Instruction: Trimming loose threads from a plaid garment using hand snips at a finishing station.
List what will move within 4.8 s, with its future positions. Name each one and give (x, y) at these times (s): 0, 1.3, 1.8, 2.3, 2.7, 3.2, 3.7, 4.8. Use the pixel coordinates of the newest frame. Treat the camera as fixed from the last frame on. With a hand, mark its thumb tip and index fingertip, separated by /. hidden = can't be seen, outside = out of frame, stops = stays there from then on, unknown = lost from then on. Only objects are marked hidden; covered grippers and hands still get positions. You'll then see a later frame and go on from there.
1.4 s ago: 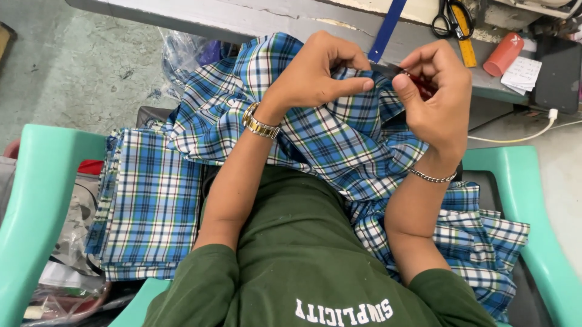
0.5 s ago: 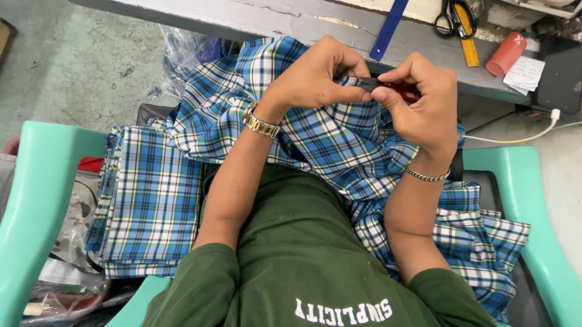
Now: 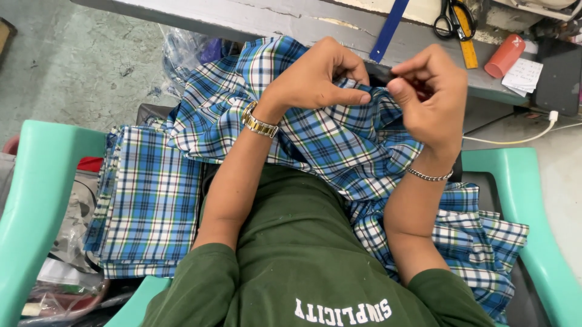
red thread snips: (418, 89) (436, 114) (456, 97) (429, 64) (396, 97) (394, 99) (386, 105) (381, 103)
left hand: (376, 101)/(360, 99) (326, 75)/(322, 49) (334, 63)/(330, 81) (352, 68)/(325, 88) (360, 84)/(349, 93) (363, 93)/(353, 105) (361, 103)/(344, 112) (356, 106)/(339, 114)
right hand: (390, 80)/(397, 77) (415, 101)/(414, 121) (437, 74)/(430, 96) (427, 74)/(431, 56) (376, 100)/(386, 88) (372, 102)/(383, 91) (366, 106)/(379, 99) (361, 109)/(377, 99)

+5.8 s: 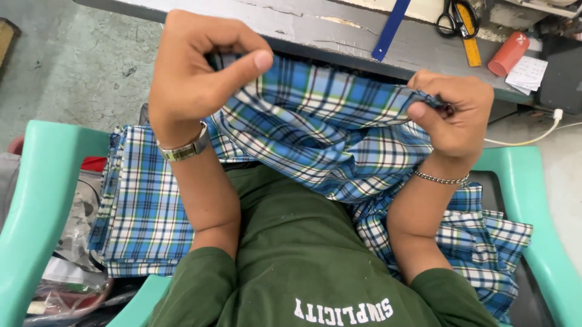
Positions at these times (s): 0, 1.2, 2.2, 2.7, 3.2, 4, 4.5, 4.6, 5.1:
blue plaid garment: (323, 127) (318, 132) (313, 134) (308, 140) (308, 147) (317, 142) (317, 143) (317, 142) (323, 144)
red thread snips: (443, 107) (434, 73) (428, 58) (412, 64) (368, 96) (359, 93) (359, 93) (357, 93) (359, 114)
left hand: (272, 54)/(269, 71) (376, 75)/(355, 83) (371, 89)/(351, 92) (334, 102)/(342, 83) (338, 106)/(351, 60) (327, 122)/(327, 103) (323, 113)/(325, 95) (326, 110)/(325, 88) (324, 109)/(329, 100)
right hand: (411, 106)/(430, 121) (431, 74)/(422, 61) (429, 65)/(424, 52) (400, 63)/(395, 55) (342, 99)/(346, 92) (344, 95)/(347, 95) (345, 93)/(347, 93) (343, 94)/(345, 95) (344, 116)/(348, 118)

